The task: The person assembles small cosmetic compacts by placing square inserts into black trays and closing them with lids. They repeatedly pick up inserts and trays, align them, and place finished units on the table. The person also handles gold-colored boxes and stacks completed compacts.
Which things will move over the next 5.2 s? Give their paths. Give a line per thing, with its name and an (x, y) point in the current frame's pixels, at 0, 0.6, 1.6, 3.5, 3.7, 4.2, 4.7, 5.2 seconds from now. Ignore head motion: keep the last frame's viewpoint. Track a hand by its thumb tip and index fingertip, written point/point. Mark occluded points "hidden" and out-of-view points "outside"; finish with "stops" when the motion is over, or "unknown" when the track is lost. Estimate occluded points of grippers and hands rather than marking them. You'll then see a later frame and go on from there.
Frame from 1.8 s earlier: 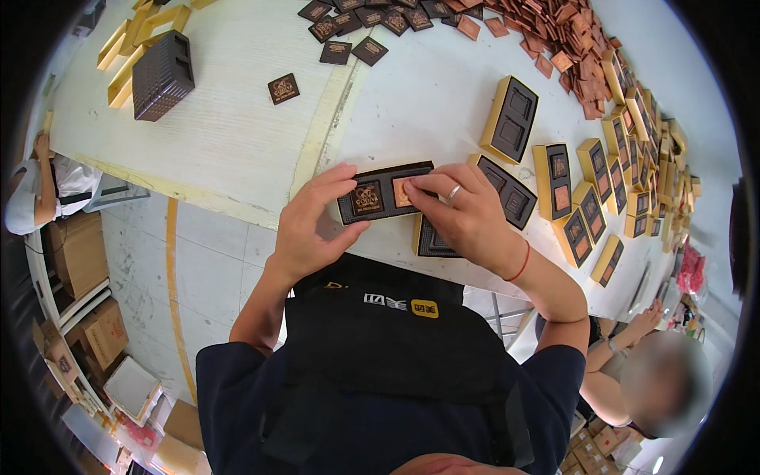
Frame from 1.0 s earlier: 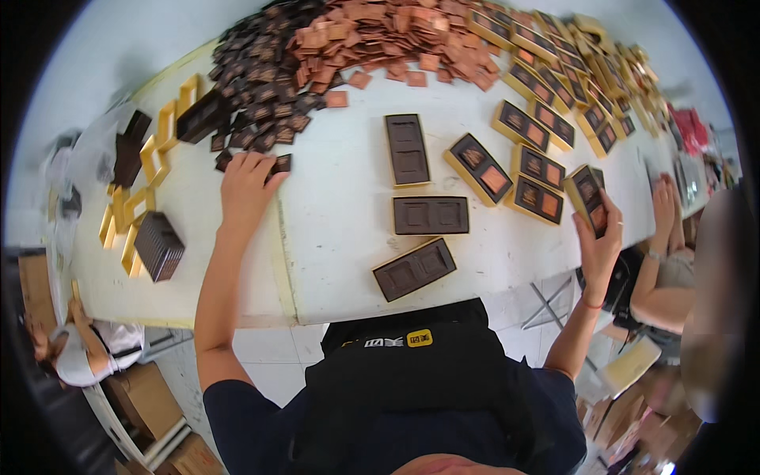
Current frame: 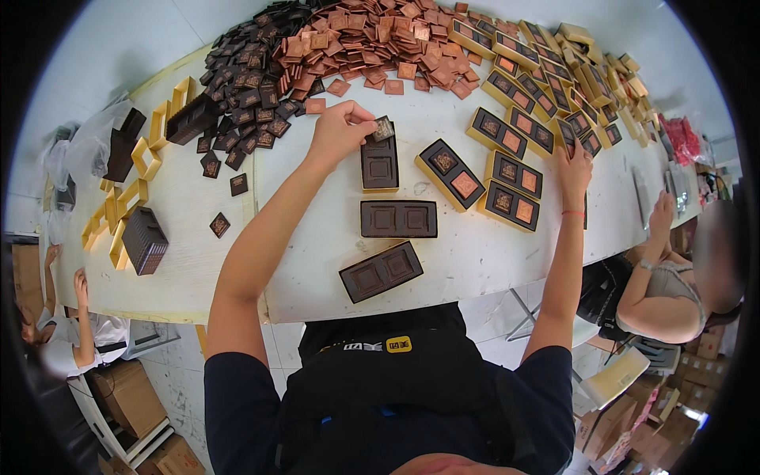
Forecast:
gold box with black tray: (380, 160) (380, 160) (380, 160) (347, 162) (345, 162) (410, 142) (428, 137) (428, 137)
gold box with black tray: (399, 218) (399, 218) (399, 218) (399, 218) (399, 218) (399, 218) (414, 221) (342, 194)
gold box with two squares: (450, 173) (450, 173) (450, 173) (450, 173) (450, 173) (482, 160) (499, 151) (499, 151)
dark brown square: (381, 128) (375, 146) (375, 146) hidden hidden (427, 139) (433, 138) (440, 137)
copper square: hidden (335, 89) (319, 93) (348, 161) (363, 155) (397, 145) (426, 136) (426, 136)
left hand: (374, 125)/(368, 124) (338, 147)/(339, 133) (199, 423)/(188, 402) (352, 188)/(319, 137) (351, 187)/(330, 144) (392, 167)/(392, 141) (383, 228)/(397, 192) (322, 221)/(318, 179)
right hand: (559, 149)/(576, 139) (477, 145)/(454, 113) (319, 103)/(328, 91) (349, 152)/(358, 144) (341, 162)/(351, 159) (470, 184)/(462, 165) (420, 115)/(414, 99) (379, 73)/(377, 77)

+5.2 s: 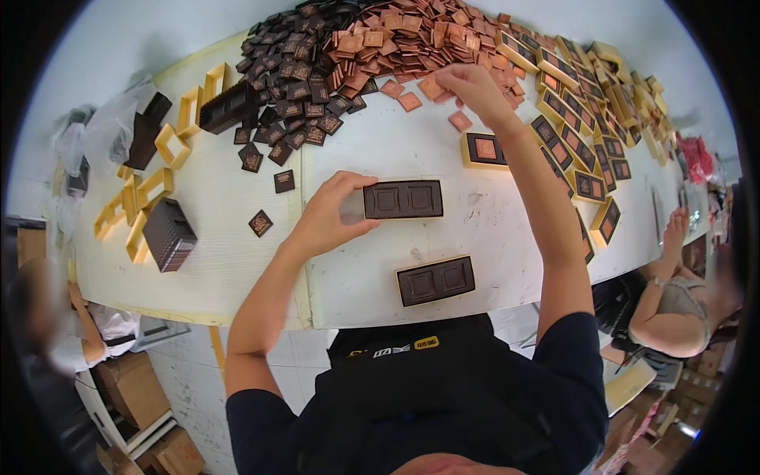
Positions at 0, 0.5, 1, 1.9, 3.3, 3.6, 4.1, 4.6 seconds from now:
gold box with black tray: (403, 199) (401, 202) (392, 200) (396, 199) (446, 206) (520, 199) stops
gold box with black tray: (435, 280) (435, 280) (435, 280) (435, 280) (435, 280) (432, 263) (389, 200) (391, 204)
copper square: (432, 87) (399, 176) (386, 204) (387, 203) (436, 208) (518, 194) stops
dark brown square: hidden hidden hidden (324, 148) (465, 205) (483, 206) (511, 208) (537, 210)
copper square: (460, 121) (460, 121) (460, 121) (460, 121) (460, 121) (460, 121) (459, 112) (382, 193)
left hand: (375, 225)/(374, 181) (372, 228)/(374, 185) (376, 230)/(372, 186) (383, 225)/(386, 215) (406, 302)/(410, 263) (402, 287)/(424, 248) (368, 234)/(364, 179) (370, 232)/(365, 174)
right hand: (437, 79)/(433, 82) (404, 179)/(397, 166) (399, 199)/(393, 191) (326, 142)/(325, 136) (481, 233)/(472, 212) (527, 191)/(524, 178) (452, 117)/(454, 112) (391, 187)/(373, 179)

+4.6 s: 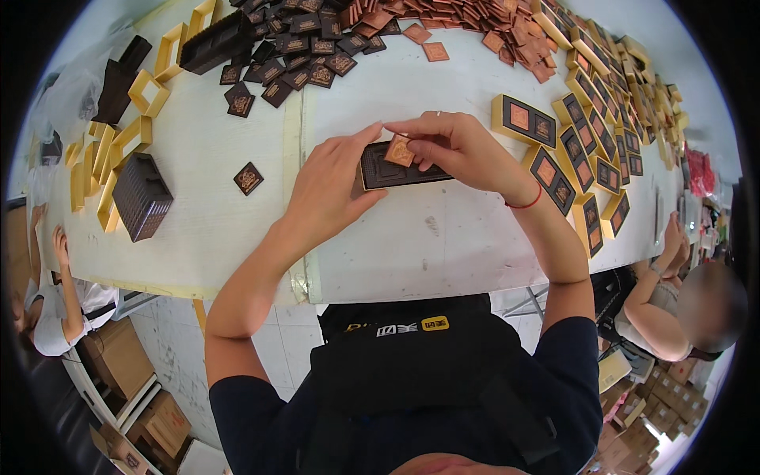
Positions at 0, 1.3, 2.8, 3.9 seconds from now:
gold box with black tray: (406, 164) (414, 165) (414, 167) (432, 174)
copper square: (400, 151) (395, 165) (395, 167) (424, 170)
dark brown square: (341, 63) (337, 59) (437, 163) hidden
left hand: (377, 193)/(378, 126) (385, 192)/(380, 162) (382, 194)/(382, 153) (345, 188)/(348, 150)
right hand: (409, 143)/(388, 132) (347, 68)/(349, 60) (443, 164)/(425, 149) (441, 196)/(428, 169)

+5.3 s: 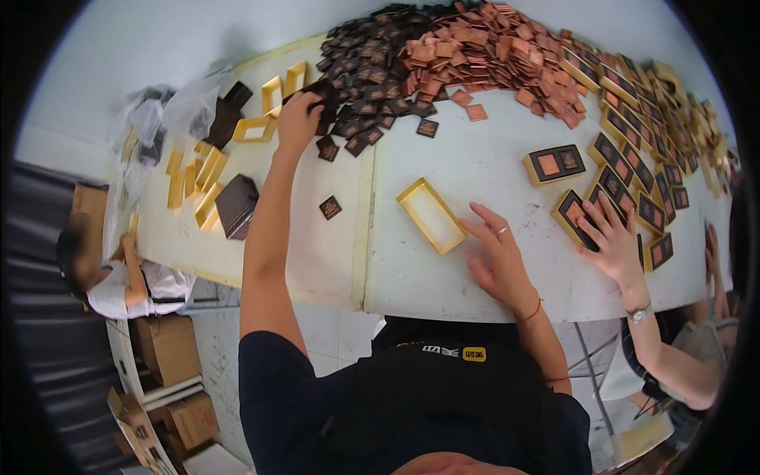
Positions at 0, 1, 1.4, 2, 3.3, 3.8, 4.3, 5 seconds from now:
stack of black trays: (316, 104) (444, 244) (443, 246) (367, 198) stops
gold box: (431, 216) (431, 216) (431, 216) (469, 242) (464, 249) (463, 249) (472, 260) (474, 266)
black two-slot tray: hidden hidden hidden (470, 239) (459, 247) (458, 247) (469, 259) (471, 262)
left hand: (322, 107)/(316, 99) (437, 249)/(432, 224) (429, 254)/(421, 226) (420, 252)/(400, 219) (456, 266)/(452, 210) (457, 274)/(456, 220) (469, 292)/(457, 228) (454, 287)/(443, 244)
right hand: (464, 257)/(462, 220) (454, 253)/(451, 216) (470, 242)/(464, 213) (480, 258)/(464, 222) (470, 270)/(465, 225) (466, 278)/(463, 226) (425, 142)/(427, 113) (473, 290)/(459, 267)

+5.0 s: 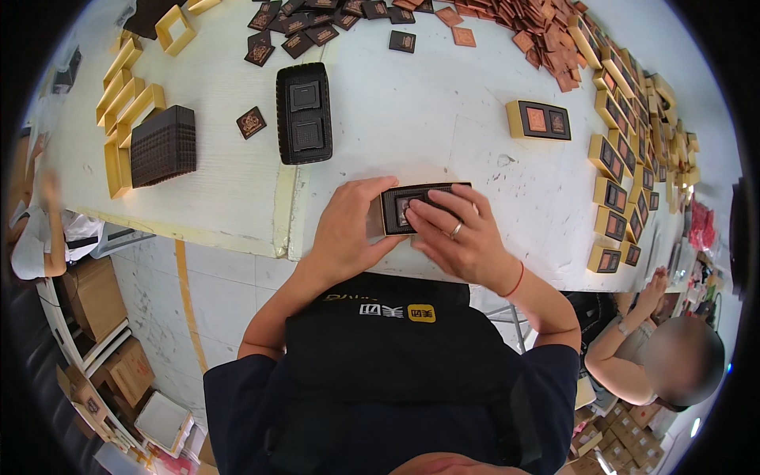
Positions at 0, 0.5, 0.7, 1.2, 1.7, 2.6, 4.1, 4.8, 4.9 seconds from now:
gold box: (424, 209) (433, 207) (432, 207) (428, 206) (430, 209) (536, 203) (578, 203) stops
black two-slot tray: (426, 208) (431, 206) (430, 206) (426, 206) (425, 206) (540, 201) (566, 201) stops
gold box: hidden hidden hidden hidden hidden (181, 30) (181, 30) (227, 15) (241, 12)
gold box: hidden hidden hidden hidden hidden (102, 71) (128, 57) (187, 26) (197, 23)
dark brown square: (407, 211) (412, 208) (411, 209) (411, 208) (407, 207) (535, 198) hidden hidden hidden
copper square: (463, 37) (463, 37) (464, 37) (448, 205) (444, 207) hidden (568, 217) stops
left hand: (399, 233)/(395, 182) (398, 234)/(408, 205) (398, 233)/(407, 205) (398, 232)/(406, 204) (402, 229)/(400, 202) (210, 140)/(181, 118) (131, 63)/(121, 55) (220, 45)/(216, 42) (228, 49)/(226, 44)
right hand: (423, 240)/(412, 213) (467, 51)/(470, 32) (456, 46)/(468, 28) (462, 226)/(452, 212) (448, 233)/(443, 212) (539, 232)/(545, 210) (348, 40)/(345, 7) outside outside

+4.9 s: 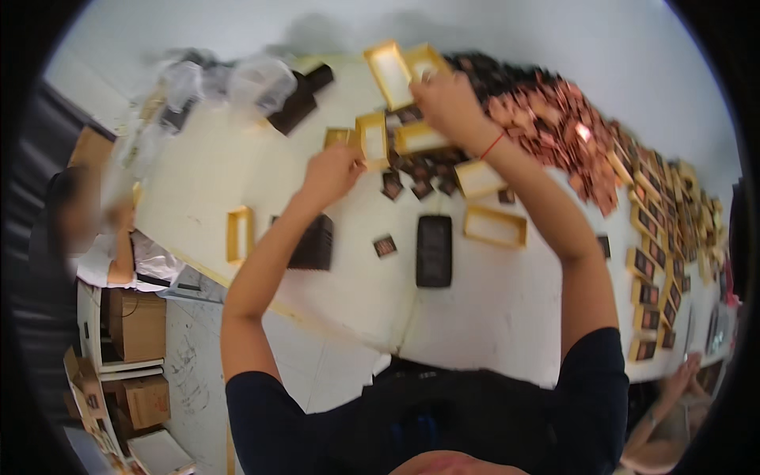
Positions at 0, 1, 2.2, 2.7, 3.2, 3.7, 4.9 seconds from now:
stack of black trays: (435, 251) (416, 244) (414, 222) stops
black two-slot tray: hidden hidden (537, 297) (533, 295) (531, 305) (530, 306) (548, 310)
gold box: (373, 140) (514, 331) stops
gold box: (341, 140) (384, 153) stops
gold box: (389, 75) (543, 296) (540, 302) (533, 300) (532, 308) (529, 309) (547, 312)
gold box: (425, 64) (495, 134) stops
copper square: hidden hidden hidden hidden hidden (555, 246) (553, 335)
left hand: (359, 170)/(357, 164) (415, 282)/(415, 280) (525, 320)/(550, 269) (525, 315)/(547, 268) (520, 313)/(538, 281) (503, 326)/(528, 275) (542, 328)/(553, 326)
right hand: (425, 103)/(417, 95) (556, 334)/(548, 320) (530, 312)/(539, 280) (527, 307)/(548, 268) (559, 234)/(564, 205) (554, 249)/(549, 241) (560, 352)/(568, 309)

